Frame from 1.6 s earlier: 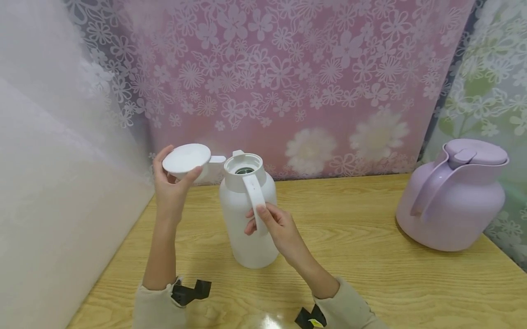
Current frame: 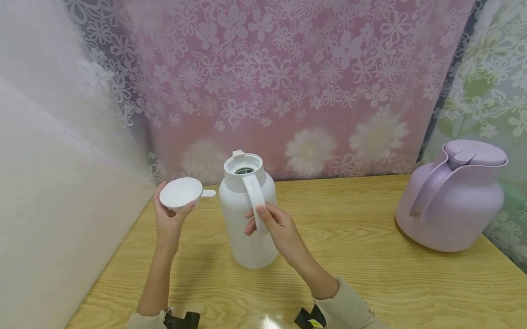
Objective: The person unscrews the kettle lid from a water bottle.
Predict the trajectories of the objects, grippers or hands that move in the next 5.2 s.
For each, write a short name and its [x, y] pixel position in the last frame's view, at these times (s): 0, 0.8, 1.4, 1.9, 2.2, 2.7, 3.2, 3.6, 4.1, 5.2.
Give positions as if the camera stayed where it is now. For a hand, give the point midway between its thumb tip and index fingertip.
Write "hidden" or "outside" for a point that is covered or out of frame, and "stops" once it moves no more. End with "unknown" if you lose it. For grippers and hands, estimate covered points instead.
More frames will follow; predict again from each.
white thermos lid: [181, 194] [179, 203] [183, 208] [185, 213] [184, 215] [184, 216] [186, 218] [191, 220] [198, 227] [203, 237]
left hand: [185, 192] [184, 200] [189, 205] [190, 207] [189, 207] [191, 208] [197, 213] [203, 217] [210, 227] [213, 240]

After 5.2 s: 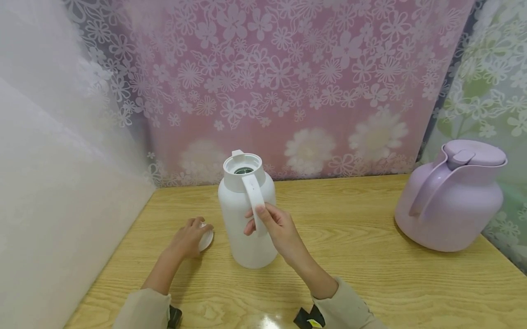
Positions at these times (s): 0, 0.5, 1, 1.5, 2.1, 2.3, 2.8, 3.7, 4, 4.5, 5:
left hand: [212, 240] [215, 238] [217, 233] [215, 226] [198, 194] [196, 187] [259, 185] [377, 177] [388, 174] [410, 185] [415, 187]
right hand: [258, 212] [258, 212] [258, 213] [258, 212] [272, 207] [291, 204] [367, 194] [514, 196] [502, 203] [489, 202] [487, 203]

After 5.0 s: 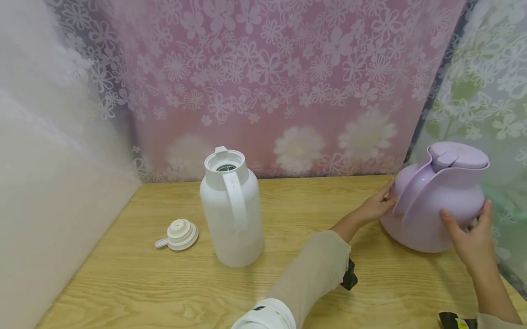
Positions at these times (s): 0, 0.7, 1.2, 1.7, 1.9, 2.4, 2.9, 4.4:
purple thermos jug: [434, 205] [433, 205] [424, 205] [406, 203] [397, 201] [378, 205] [367, 211] [350, 216]
purple thermos lid: [459, 154] [459, 154] [444, 154] [425, 148] [414, 147] [395, 149] [383, 156] [362, 164]
left hand: [401, 188] [405, 189] [398, 190] [382, 191] [374, 191] [359, 195] [352, 203] [340, 213]
right hand: [470, 206] [472, 205] [462, 202] [444, 198] [436, 195] [417, 194] [410, 197] [391, 200]

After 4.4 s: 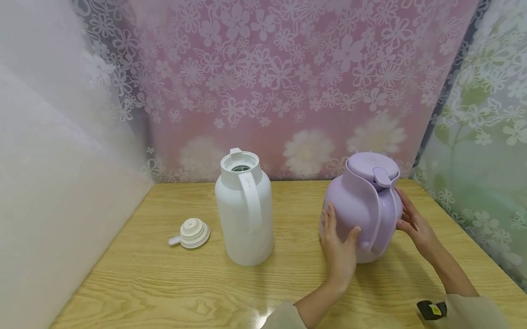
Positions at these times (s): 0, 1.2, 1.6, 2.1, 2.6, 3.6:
left hand: [350, 214] [349, 214] [342, 212] [347, 185] [385, 165] [406, 177]
right hand: [400, 202] [400, 204] [407, 206] [401, 211] [385, 221] [386, 224]

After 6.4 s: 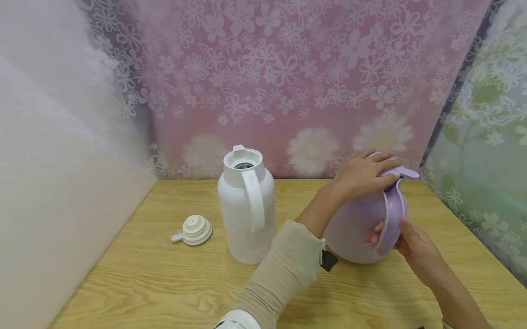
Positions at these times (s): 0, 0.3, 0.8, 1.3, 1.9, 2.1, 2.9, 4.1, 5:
left hand: [406, 168] [407, 166] [411, 164] [406, 166] [405, 165] [405, 172] [411, 168] [402, 152] [408, 167]

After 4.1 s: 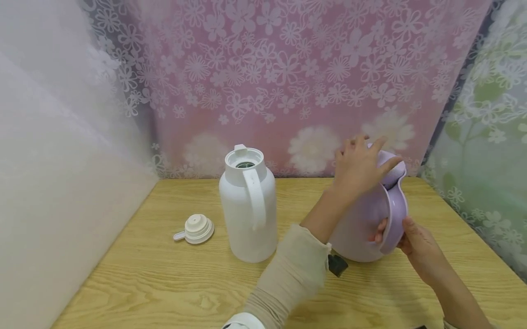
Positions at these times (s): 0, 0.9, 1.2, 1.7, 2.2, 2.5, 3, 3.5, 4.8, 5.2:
left hand: [403, 151] [409, 166] [410, 163] [414, 162] [408, 161] [399, 159] [397, 165] [402, 163] [410, 160] [408, 169]

